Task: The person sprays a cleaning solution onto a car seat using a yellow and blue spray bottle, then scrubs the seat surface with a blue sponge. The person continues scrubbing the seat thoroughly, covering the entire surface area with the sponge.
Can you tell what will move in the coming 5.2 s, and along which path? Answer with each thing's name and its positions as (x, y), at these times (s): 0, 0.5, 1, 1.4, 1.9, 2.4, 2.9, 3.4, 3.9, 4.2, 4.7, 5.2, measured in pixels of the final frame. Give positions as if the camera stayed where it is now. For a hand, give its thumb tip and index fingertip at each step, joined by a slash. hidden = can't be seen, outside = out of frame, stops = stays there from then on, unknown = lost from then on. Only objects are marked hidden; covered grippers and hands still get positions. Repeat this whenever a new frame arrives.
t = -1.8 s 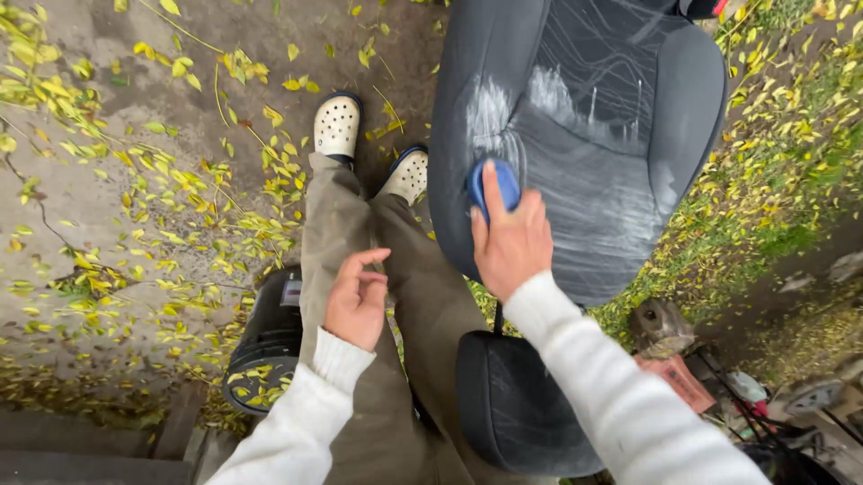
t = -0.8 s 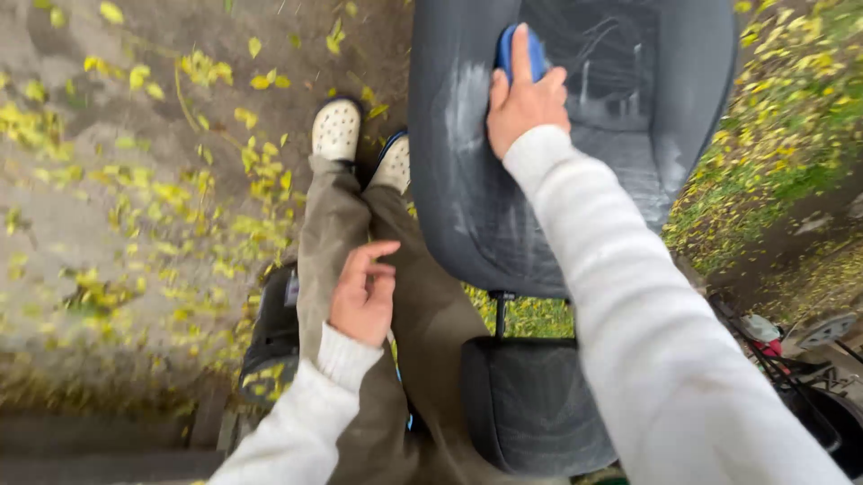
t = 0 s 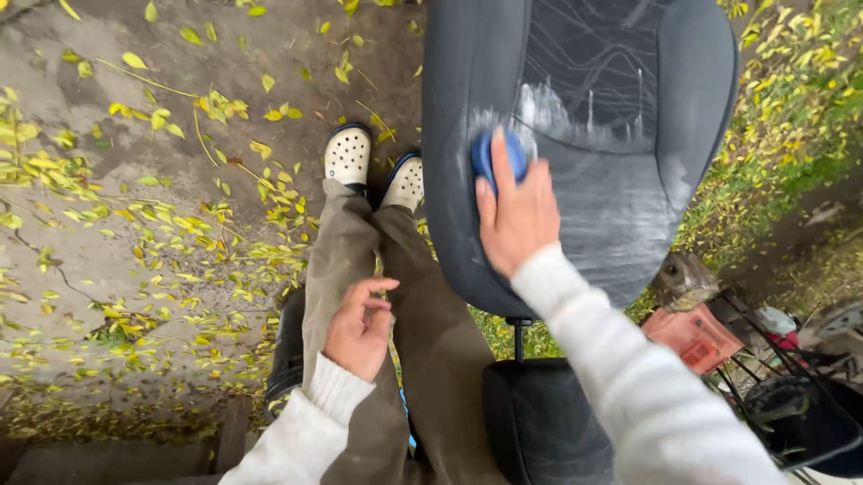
blue scrubbing sponge: (499, 160) (471, 81) (447, 152) (489, 110) (545, 104) (561, 193) (569, 241) (582, 258) (586, 218) (579, 273) (574, 274) (557, 217)
left hand: (379, 299)/(390, 275) (367, 293)/(374, 268) (356, 301)/(363, 276) (361, 296)/(369, 275) (352, 313)/(359, 291) (486, 220)/(452, 176) (485, 197)/(453, 154) (480, 210)/(449, 166) (484, 225)/(456, 183) (481, 212)/(453, 171) (485, 210)/(459, 166) (490, 208)/(462, 165)
right hand: (482, 186)/(501, 130) (467, 136)/(476, 70) (448, 204)/(430, 156) (482, 163)/(477, 108) (523, 123)/(544, 77) (540, 215)/(570, 168) (548, 264)/(581, 218) (559, 277)/(593, 231) (566, 235)/(596, 193) (561, 292)/(590, 245) (555, 285)/(585, 235) (538, 239)/(565, 189)

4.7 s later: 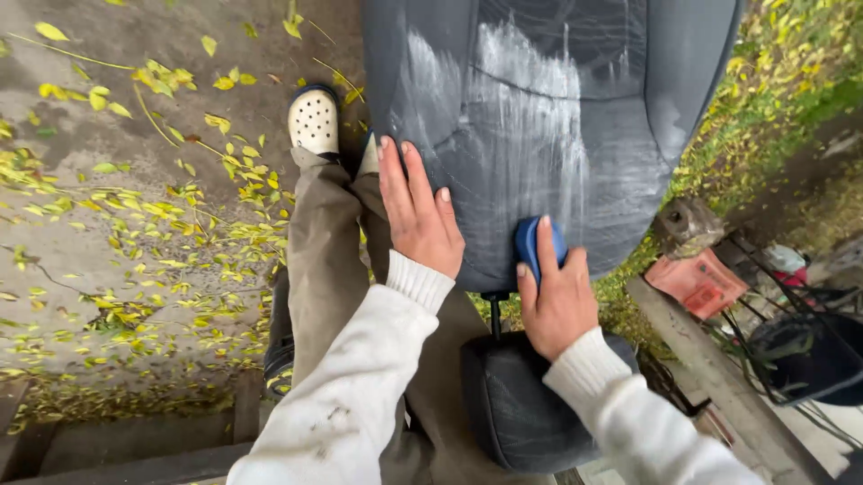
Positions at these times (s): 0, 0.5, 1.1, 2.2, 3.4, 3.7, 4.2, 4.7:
blue scrubbing sponge: (541, 247) (518, 188) (519, 52) (636, 75) (669, 110) (652, 218) (664, 149) (701, 78)
left hand: (437, 189)/(401, 145) (442, 187)/(403, 144) (450, 208)/(415, 157) (625, 141)/(637, 73) (659, 160)/(673, 98) (658, 262)/(651, 197) (657, 199)/(665, 136) (674, 146)/(705, 82)
right hand: (523, 259)/(550, 205) (500, 213)/(525, 157) (501, 77)/(528, 18) (625, 224)/(656, 186) stops

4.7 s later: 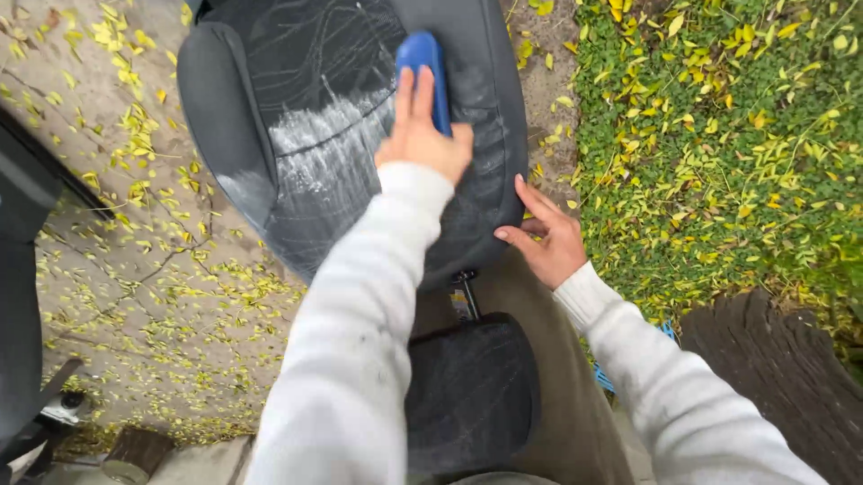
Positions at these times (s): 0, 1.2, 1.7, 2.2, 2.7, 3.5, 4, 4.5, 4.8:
blue scrubbing sponge: (422, 84) (489, 164) (498, 126) (519, 142) (508, 253) (500, 249) (477, 241) (446, 116) (468, 253)
left hand: (465, 148)/(433, 81) (478, 228)/(498, 160) (482, 189)/(509, 123) (498, 212)/(532, 144) (486, 304)/(524, 253) (478, 311)/(510, 254) (467, 294)/(487, 230) (452, 178)/(452, 111) (467, 307)/(479, 242)
right hand: (499, 234)/(517, 176) (509, 248)/(533, 181) (535, 243)/(541, 202) (556, 220)/(553, 203) (549, 225)/(560, 202) (544, 233)/(551, 212) stops

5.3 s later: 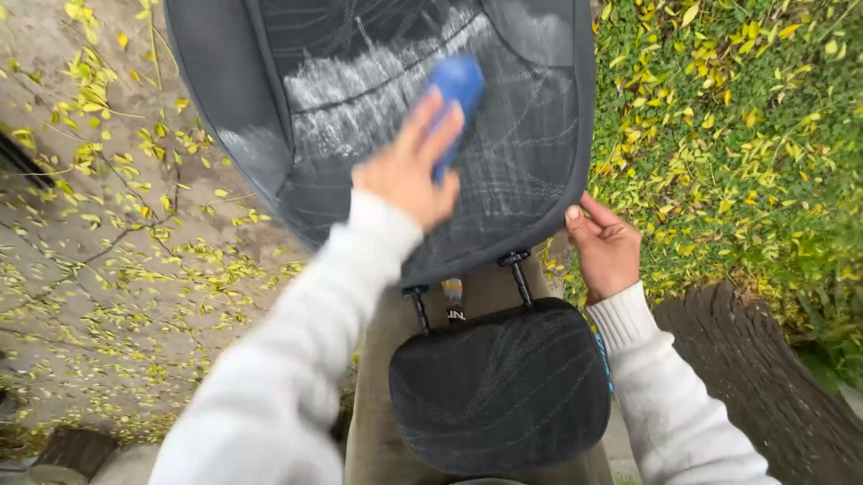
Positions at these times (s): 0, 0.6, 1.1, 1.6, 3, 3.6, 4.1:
blue scrubbing sponge: (446, 112) (449, 172) (442, 272) (410, 231) (332, 123) (372, 285) (324, 193)
left hand: (447, 180)/(454, 108) (454, 247)/(461, 173) (438, 340)/(455, 274) (404, 290)/(421, 230) (363, 191)/(353, 131) (374, 350)/(385, 289) (337, 251)/(334, 194)
right hand: (571, 211)/(576, 192) (582, 198)/(585, 178) (579, 197)/(585, 179) (572, 214)/(578, 197) (565, 205)/(567, 186) (579, 207)/(584, 193) (579, 218)/(581, 204)

